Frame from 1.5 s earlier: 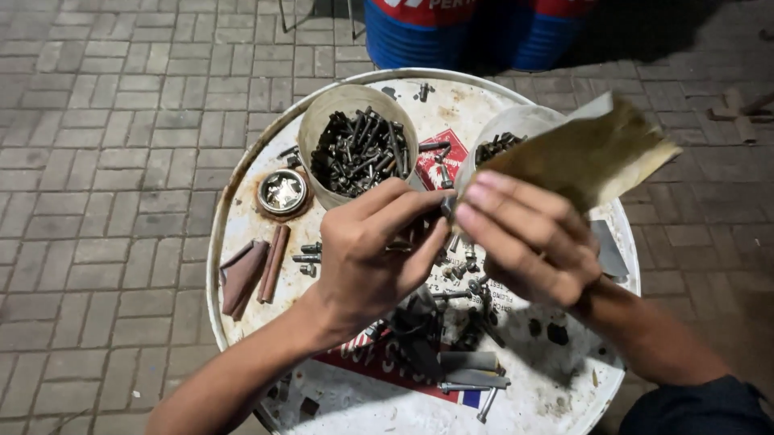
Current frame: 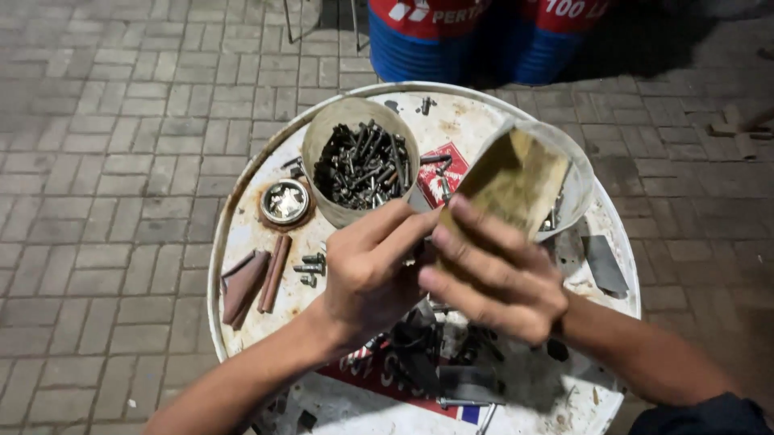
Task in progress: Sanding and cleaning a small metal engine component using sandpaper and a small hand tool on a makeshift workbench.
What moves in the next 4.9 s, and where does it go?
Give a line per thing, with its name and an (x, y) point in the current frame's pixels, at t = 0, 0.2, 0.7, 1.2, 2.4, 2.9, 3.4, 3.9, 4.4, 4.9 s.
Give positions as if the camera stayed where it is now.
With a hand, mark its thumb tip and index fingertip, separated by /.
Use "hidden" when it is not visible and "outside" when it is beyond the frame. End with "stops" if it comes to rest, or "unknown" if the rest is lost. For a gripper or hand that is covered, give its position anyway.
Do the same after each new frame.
yellow-backed grey sandpaper sheet: (505, 193) (526, 155) (491, 190) (492, 199) (500, 208) (506, 207) (511, 206) (509, 205) (506, 204) (494, 226)
small hex-head bolt: (432, 233) (452, 226) hidden hidden hidden (447, 229) (447, 226) (447, 224) (447, 222) hidden
left hand: (436, 237)/(445, 208) (451, 233)/(448, 205) (429, 220)/(438, 200) (425, 221)/(436, 198) (430, 217)/(444, 213) (446, 231)/(446, 219) (437, 244)/(450, 218) (437, 235)/(450, 213) (445, 233)/(445, 207) (442, 230)/(444, 209)
right hand: (454, 274)/(436, 249) (486, 202)/(498, 176) (439, 243)/(444, 230) (454, 251)/(443, 230) (459, 247)/(448, 234) (448, 249)/(452, 245) (454, 243)/(454, 238) (460, 259)/(454, 232) (460, 261)/(457, 235) (459, 274)/(449, 250)

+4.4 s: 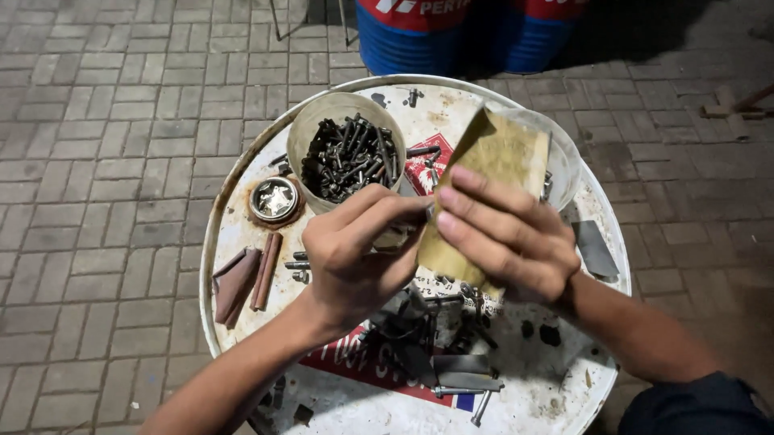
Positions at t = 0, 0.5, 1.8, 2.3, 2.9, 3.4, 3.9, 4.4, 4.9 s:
yellow-backed grey sandpaper sheet: (486, 193) (474, 216) (481, 193) (482, 199) (485, 194) (480, 209) (481, 216) (478, 223) (474, 226)
left hand: (428, 226)/(427, 200) (425, 223)/(425, 202) (418, 223)/(432, 194) (426, 230)/(433, 203) (423, 218)/(439, 210) stops
right hand: (443, 253)/(439, 227) (442, 265)/(431, 242) (443, 242)/(441, 221) (442, 252)/(443, 228) (460, 241)/(441, 212) (457, 243)/(441, 227) (458, 250)/(444, 237) (457, 259)/(441, 244) (456, 266)/(437, 250)

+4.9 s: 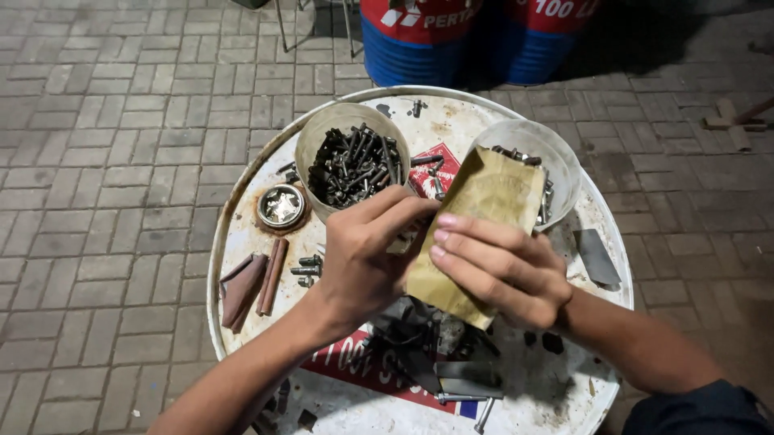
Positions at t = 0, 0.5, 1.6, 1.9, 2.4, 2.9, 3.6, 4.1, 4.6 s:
yellow-backed grey sandpaper sheet: (476, 230) (480, 229) (493, 204) (484, 225) (533, 158) (492, 175) (520, 142) (514, 143) (508, 148)
small hex-head bolt: hidden hidden (440, 217) (438, 216) (441, 195) (433, 186) stops
left hand: (437, 219)/(447, 214) (434, 223)/(446, 220) (433, 221)/(444, 216) (433, 222)/(444, 213) (441, 198)/(449, 173) (431, 188)/(436, 172) (431, 192)/(442, 174) (423, 195)/(433, 174) (421, 196)/(437, 179)
right hand: (458, 268)/(440, 253) (459, 263)/(443, 247) (468, 259)/(455, 237) (463, 264)/(451, 244) (517, 210)/(498, 152) (451, 232)/(457, 180) (446, 216)/(451, 196) (444, 215)/(444, 199) (440, 221)/(441, 206)

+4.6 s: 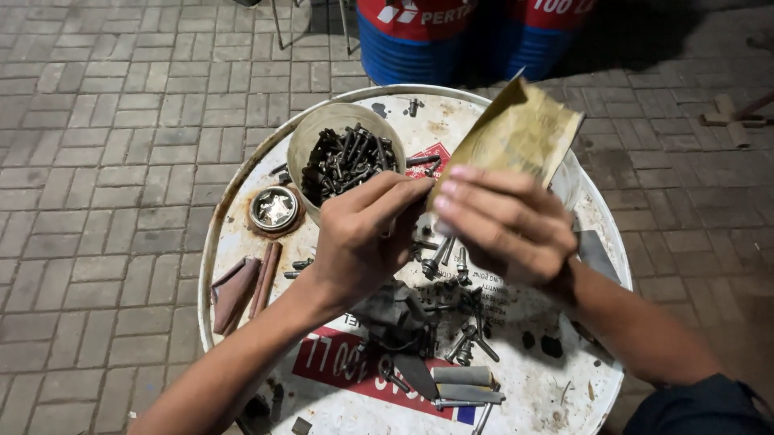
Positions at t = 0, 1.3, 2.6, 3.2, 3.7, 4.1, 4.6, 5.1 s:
right hand: (437, 227)/(438, 212) (443, 215)/(437, 198) (440, 218)/(435, 200) (438, 211)/(433, 192) (441, 218)/(433, 202) (441, 215)/(433, 199) (450, 221)/(439, 200) (442, 227)/(439, 212)

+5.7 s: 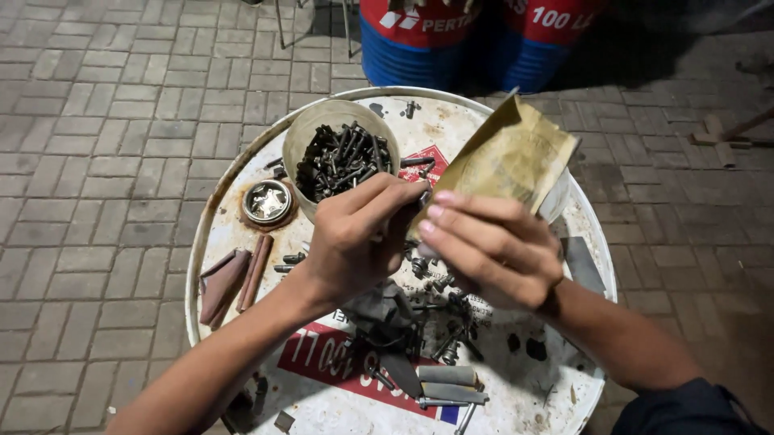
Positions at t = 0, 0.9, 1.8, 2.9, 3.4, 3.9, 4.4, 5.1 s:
yellow-backed grey sandpaper sheet: (496, 172) (494, 178) (510, 137) (386, 354) (413, 290) (399, 333) (447, 320) (406, 351)
small hex-head bolt: (424, 197) (424, 206) (417, 201) (385, 314) (324, 309) (361, 270) (396, 234) (393, 230)
folded grey sandpaper strips: (450, 384) (450, 384) (450, 384) (450, 384) (450, 384) (444, 419) (449, 406) (449, 406)
left hand: (401, 209)/(421, 186) (405, 207)/(427, 193) (380, 223)/(421, 188) (378, 324)/(391, 308) (328, 321)/(328, 305) (365, 282)/(368, 280) (395, 243)/(403, 239) (391, 239)/(397, 225)
right hand: (427, 238)/(429, 225) (425, 241)/(427, 231) (481, 227)/(469, 174) (381, 304)/(383, 290) (435, 315)/(418, 302) (383, 373)/(409, 337) (430, 309)/(418, 299) (388, 319)/(403, 263)

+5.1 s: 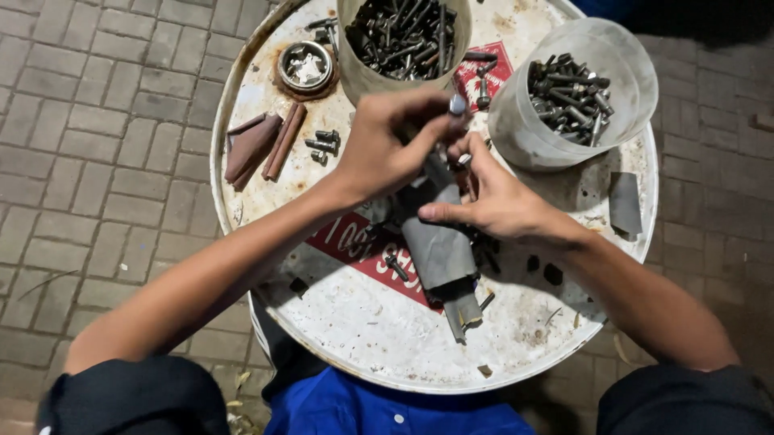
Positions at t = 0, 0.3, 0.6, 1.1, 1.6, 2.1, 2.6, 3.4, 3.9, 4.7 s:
yellow-backed grey sandpaper sheet: (438, 242) (428, 235) (433, 235) (438, 242) (440, 239) (439, 228) (425, 200) (433, 167) (431, 173) (426, 177)
small hex-head bolt: (457, 106) (467, 137) (469, 136) (439, 202) (426, 210) (435, 190) (434, 198) (457, 170) (450, 165) (467, 147)
crumpled grey rag: (405, 203) hidden hidden hidden hidden hidden hidden (383, 217) (377, 224) (376, 224)
left hand: (452, 117)/(464, 101) (460, 142)/(470, 129) (463, 148)/(470, 127) (465, 160)/(469, 147) (454, 160)/(440, 151) (447, 155)/(432, 149) (437, 142)/(414, 146) (443, 187)/(433, 140) (434, 189)/(424, 163) (434, 193)/(414, 178)
right hand: (421, 212)/(447, 158) (432, 214)/(460, 150) (455, 152)/(478, 117) (446, 206)/(434, 193) (427, 211)/(422, 200) (432, 202)/(433, 186) (433, 204)/(434, 191) (452, 173)/(455, 164) (449, 169)/(448, 153) (464, 159)/(465, 142)

